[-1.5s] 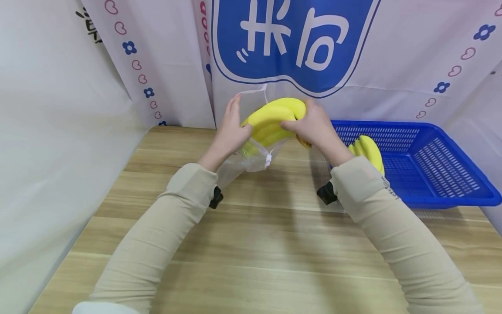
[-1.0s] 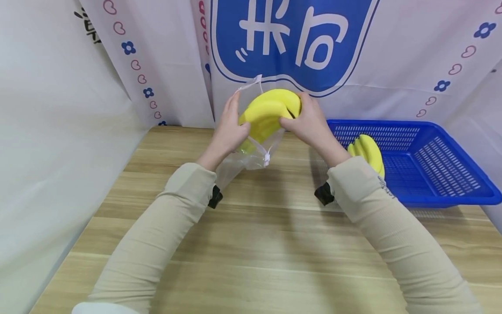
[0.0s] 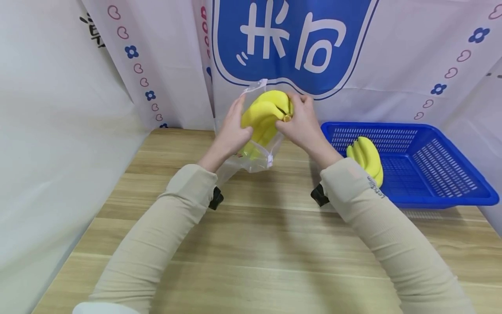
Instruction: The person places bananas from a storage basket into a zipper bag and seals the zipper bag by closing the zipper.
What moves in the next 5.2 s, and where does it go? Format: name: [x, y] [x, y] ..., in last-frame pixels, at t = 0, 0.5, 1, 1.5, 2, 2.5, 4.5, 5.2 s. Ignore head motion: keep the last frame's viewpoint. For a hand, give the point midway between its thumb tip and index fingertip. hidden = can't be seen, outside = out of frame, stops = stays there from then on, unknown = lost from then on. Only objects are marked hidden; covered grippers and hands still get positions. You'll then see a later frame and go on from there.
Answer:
banana bunch with brown stem: [264, 120] [258, 123] [259, 135] [253, 145] [243, 146] [234, 144] [221, 148] [221, 148]
banana bunch with yellow stem: [366, 160] [366, 160] [366, 160] [366, 160] [366, 160] [366, 160] [356, 159] [360, 152]
clear zipper bag with pink lettering: [253, 140] [251, 140] [253, 144] [256, 142] [248, 141] [238, 139] [229, 142] [229, 142]
left hand: [241, 111] [234, 107] [239, 108] [240, 107] [228, 104] [216, 102] [206, 105] [206, 106]
right hand: [276, 108] [263, 104] [255, 113] [266, 109] [297, 115] [332, 128] [370, 163] [374, 146]

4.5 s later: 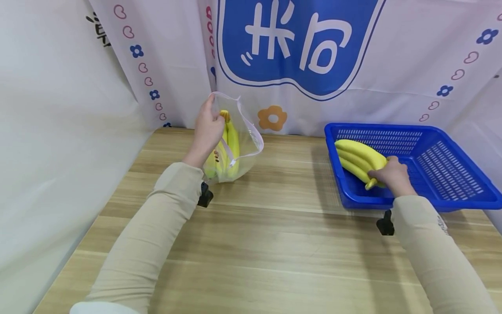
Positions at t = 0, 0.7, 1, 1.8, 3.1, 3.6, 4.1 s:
banana bunch with brown stem: [225, 148] [225, 148] [224, 149] [226, 150] [232, 159] [233, 165] [232, 166]
banana bunch with yellow stem: [362, 160] [366, 154] [370, 144] [352, 116] [278, 126] [271, 134] [263, 142]
clear zipper bag with pink lettering: [233, 142] [233, 142] [233, 143] [235, 143] [244, 156] [247, 157] [248, 155]
left hand: [210, 105] [211, 106] [210, 106] [213, 105] [227, 106] [235, 108] [237, 107]
right hand: [374, 165] [379, 147] [385, 140] [363, 117] [286, 118] [273, 122] [267, 126]

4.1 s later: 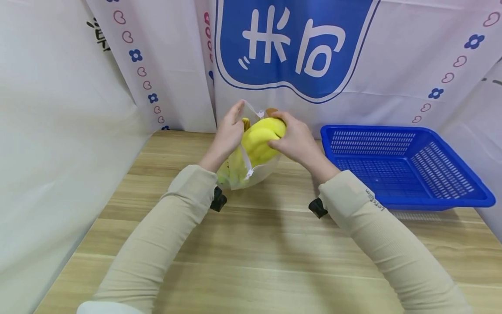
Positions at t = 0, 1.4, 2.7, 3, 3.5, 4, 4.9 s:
banana bunch with brown stem: [231, 167] [230, 168] [256, 177] stops
clear zipper bag with pink lettering: [246, 156] [252, 152] [262, 149] [261, 149] stops
left hand: [235, 110] [238, 104] [227, 99] [228, 99] [223, 98] [218, 99] [219, 102]
right hand: [264, 128] [273, 138] [286, 111] [282, 112] [273, 123] [263, 133] [264, 133]

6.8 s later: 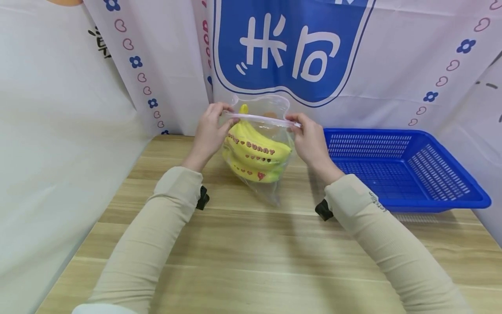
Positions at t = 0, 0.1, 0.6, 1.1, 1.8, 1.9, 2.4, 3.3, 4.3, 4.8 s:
banana bunch with yellow stem: [257, 145] [258, 146] [256, 150] [257, 153] [257, 150] [257, 149] [256, 148] [258, 154] [260, 158] [261, 158]
left hand: [230, 116] [229, 113] [221, 107] [230, 116] [207, 107] [204, 108] [200, 108] [246, 99] [275, 122] [270, 125]
right hand: [283, 121] [284, 122] [282, 124] [284, 123] [297, 119] [298, 119] [300, 116] [286, 115] [277, 119] [277, 120]

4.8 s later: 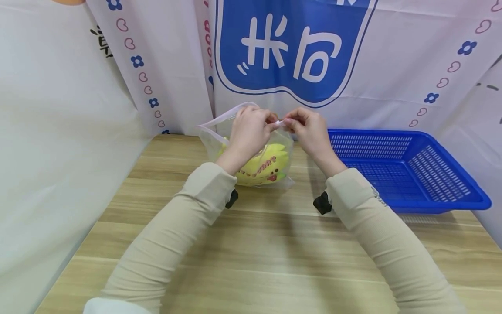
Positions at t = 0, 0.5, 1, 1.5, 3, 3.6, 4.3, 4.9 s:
banana bunch with brown stem: [257, 178] [256, 177] [255, 175] [258, 176] [260, 174] [262, 174] [268, 168] [268, 169]
banana bunch with yellow stem: [262, 158] [259, 158] [258, 155] [259, 156] [262, 153] [265, 153] [270, 150] [271, 152]
clear zipper bag with pink lettering: [253, 151] [253, 152] [253, 152] [255, 154] [260, 154] [263, 154] [267, 151] [268, 152]
left hand: [271, 125] [261, 127] [262, 124] [266, 129] [253, 129] [245, 128] [226, 124] [219, 123]
right hand: [279, 120] [287, 116] [284, 112] [268, 125] [268, 126] [275, 124] [284, 123] [284, 129]

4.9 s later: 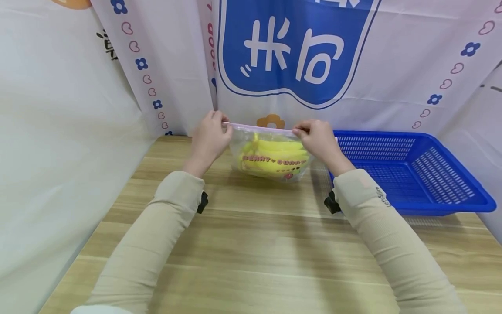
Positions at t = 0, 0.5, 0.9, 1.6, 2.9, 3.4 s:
banana bunch with brown stem: [271, 170] hidden hidden [265, 151] [254, 145] hidden
banana bunch with yellow stem: [274, 153] [270, 160] [270, 164] [267, 173] [258, 169] hidden
clear zipper bag with pink lettering: [271, 154] [269, 159] [269, 162] [269, 169] [258, 166] hidden
left hand: [222, 125] [234, 128] [238, 138] [241, 158] [232, 164] unknown
right hand: [286, 131] [284, 142] [289, 144] [284, 164] [275, 170] unknown

